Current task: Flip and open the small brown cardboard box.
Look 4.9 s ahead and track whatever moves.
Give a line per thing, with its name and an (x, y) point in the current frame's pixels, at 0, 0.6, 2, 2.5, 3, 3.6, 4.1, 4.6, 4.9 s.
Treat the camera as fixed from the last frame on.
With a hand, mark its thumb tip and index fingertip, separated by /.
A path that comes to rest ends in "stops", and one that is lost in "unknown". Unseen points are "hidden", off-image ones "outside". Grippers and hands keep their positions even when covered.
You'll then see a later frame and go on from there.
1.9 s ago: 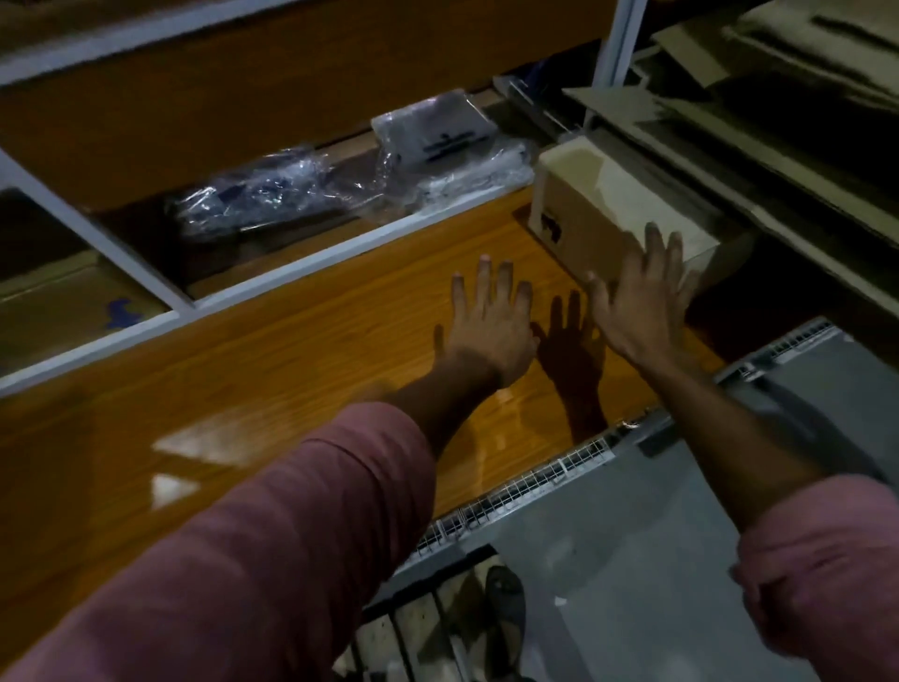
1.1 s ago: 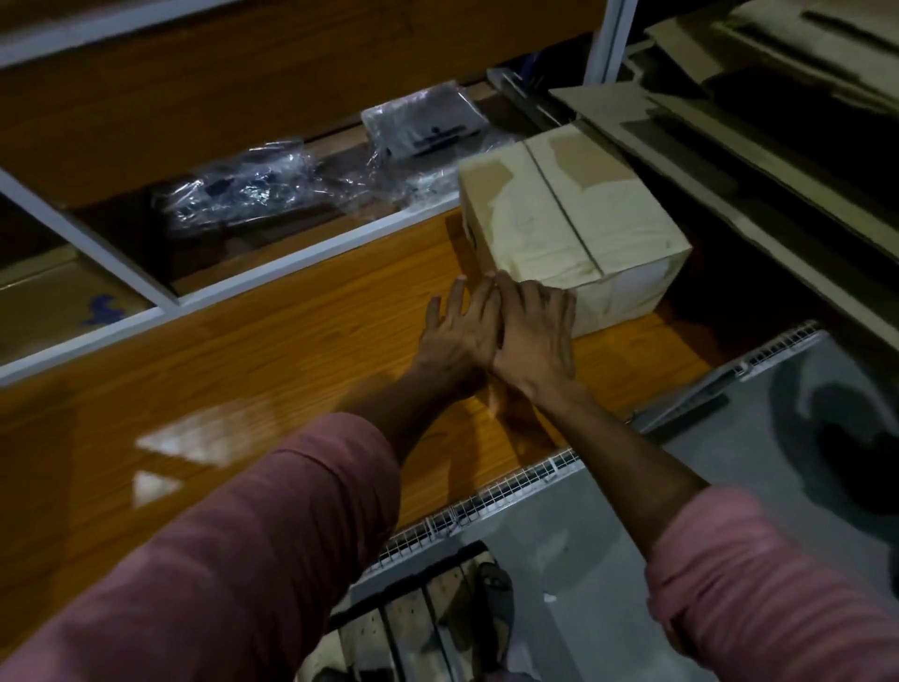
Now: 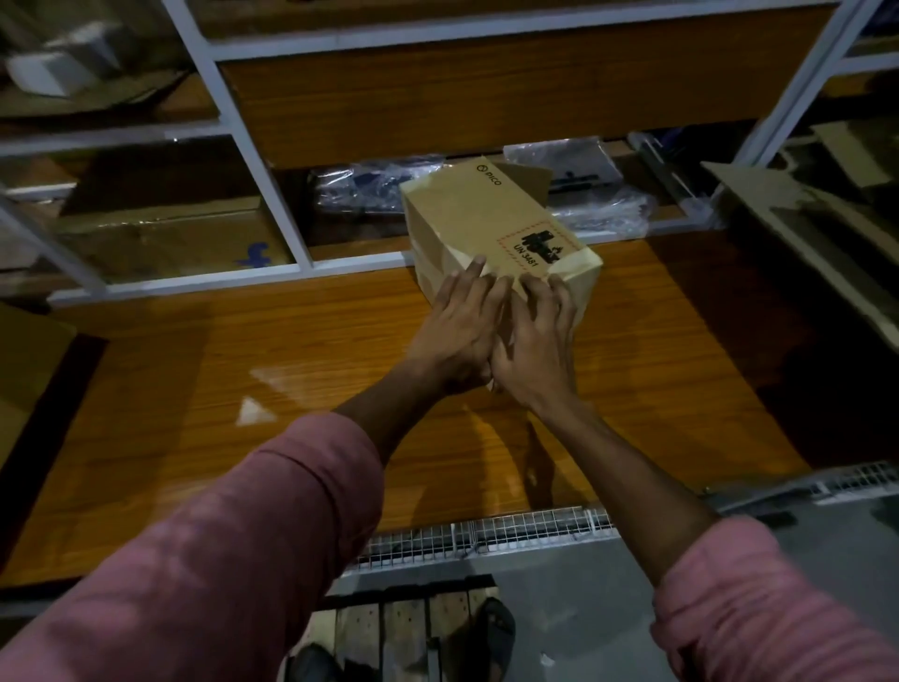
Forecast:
small brown cardboard box: (499, 246) (366, 351) (190, 385) (211, 364) (182, 370) (210, 367) (124, 402) (166, 404) (162, 395)
left hand: (505, 355)/(503, 277) (419, 386)/(411, 330) (194, 431)/(191, 398) (198, 400)/(184, 373) (75, 366)/(69, 365) (107, 390)/(113, 380) (41, 323)/(77, 359) (137, 454)/(151, 424) (138, 437)/(149, 423)
right hand: (492, 329)/(510, 289) (425, 366)/(441, 353) (247, 413)/(269, 383) (206, 372)/(209, 341) (179, 375)/(202, 345) (194, 378)/(212, 346) (121, 329)/(136, 343) (168, 448)/(179, 419) (141, 442)/(181, 411)

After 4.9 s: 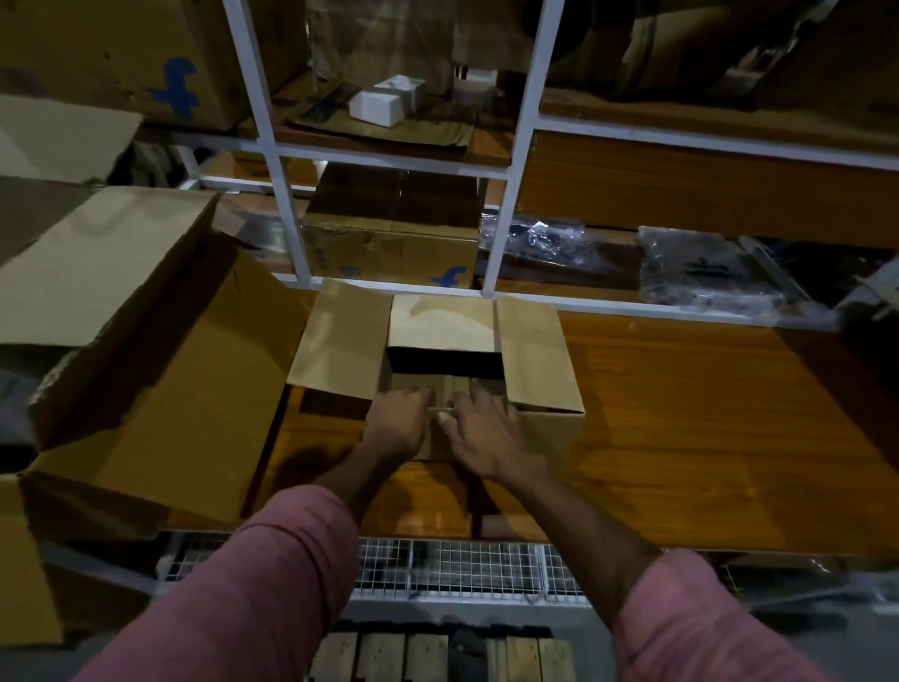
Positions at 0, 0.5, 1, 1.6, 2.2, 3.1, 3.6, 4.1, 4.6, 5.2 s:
small brown cardboard box: (452, 380) (471, 385) (473, 384) (486, 396) (489, 383) (486, 377) (477, 381) (475, 380) (476, 379) (450, 294)
left hand: (424, 412)/(428, 402) (446, 425)/(429, 402) (451, 418)/(435, 408) (457, 420)/(433, 427) (418, 389)/(386, 359) (422, 391)/(397, 372) (437, 446)/(385, 399) (429, 505)/(415, 400) (415, 502)/(417, 405) (374, 392)/(353, 269)
right hand: (446, 416)/(458, 397) (550, 385)/(568, 369) (557, 388)/(568, 372) (549, 404)/(539, 377) (486, 345)/(488, 300) (490, 333)/(493, 313) (528, 454)/(563, 405) (520, 479)/(547, 411) (523, 474)/(543, 420) (515, 422)/(571, 296)

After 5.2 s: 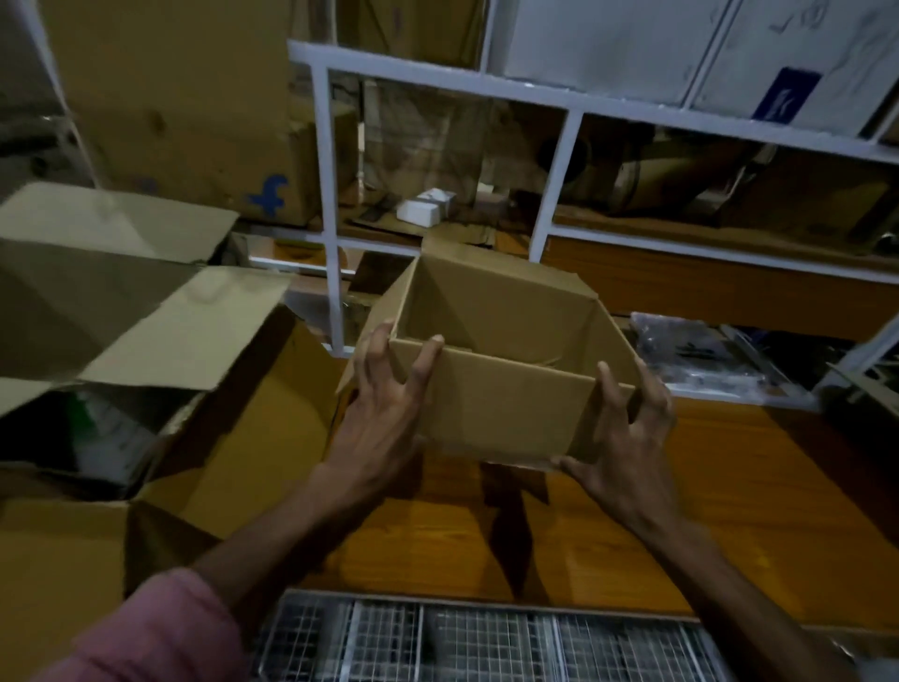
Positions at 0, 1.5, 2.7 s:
small brown cardboard box: (503, 359) outside outside
left hand: (435, 439)/(435, 336) outside outside
right hand: (553, 471)/(600, 363) outside outside

